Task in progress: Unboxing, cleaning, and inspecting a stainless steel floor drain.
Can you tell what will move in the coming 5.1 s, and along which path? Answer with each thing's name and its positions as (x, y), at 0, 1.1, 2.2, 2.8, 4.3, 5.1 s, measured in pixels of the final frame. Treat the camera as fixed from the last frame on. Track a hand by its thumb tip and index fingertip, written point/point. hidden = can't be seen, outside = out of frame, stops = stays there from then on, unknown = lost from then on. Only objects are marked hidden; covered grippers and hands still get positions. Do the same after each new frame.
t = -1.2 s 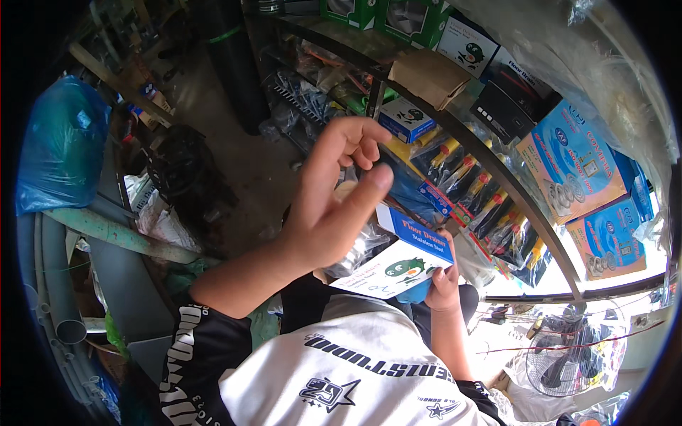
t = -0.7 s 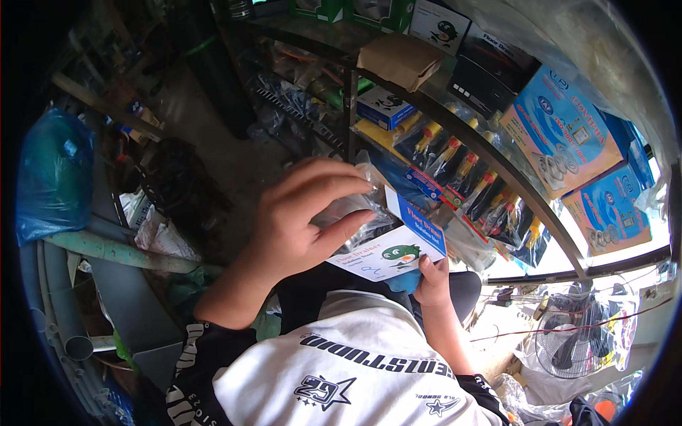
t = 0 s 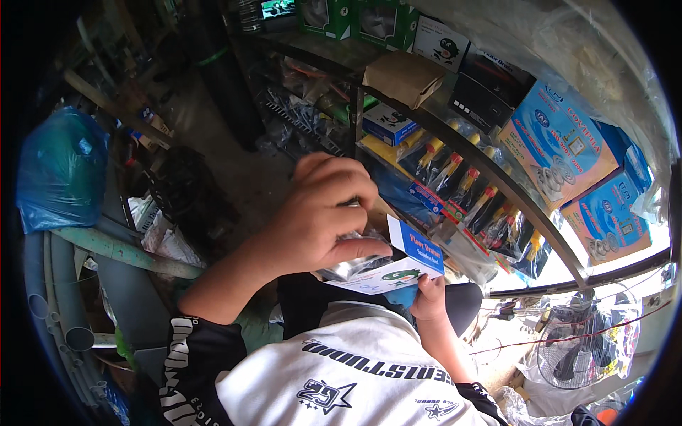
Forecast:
blue and white floor drainer box: (390, 262) (396, 262) (362, 228) (381, 243) (385, 242) (384, 237)
steel floor drain in clear plastic bag: (355, 250) hidden (361, 232) (382, 244) hidden (392, 228)
left hand: (380, 252)/(352, 233) (405, 211)/(379, 198) (357, 266)/(340, 218) (351, 274)/(335, 221) (360, 259)/(357, 223) (345, 248)/(349, 216)
right hand: (422, 279)/(417, 244) (388, 284)/(423, 250) (413, 276)/(450, 234) (417, 253)/(421, 235) (420, 273)/(419, 256) (415, 286)/(430, 248)

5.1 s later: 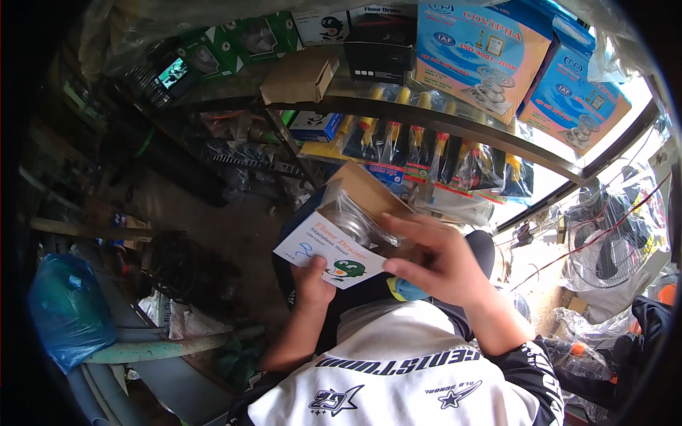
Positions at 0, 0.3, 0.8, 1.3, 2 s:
blue and white floor drainer box: (346, 234) (343, 216) (372, 238) (382, 241) (375, 258)
steel floor drain in clear plastic bag: (350, 222) (346, 208) (373, 229) (382, 231) hidden
left hand: (318, 260)/(313, 228) (307, 247)/(321, 219) (363, 260)/(334, 211) (374, 246)/(318, 191) (335, 238)/(340, 223)
right hand: (390, 269)/(391, 225) (384, 275)/(407, 201) (396, 267)/(424, 213) (403, 257)/(419, 231) (417, 241)/(411, 220)

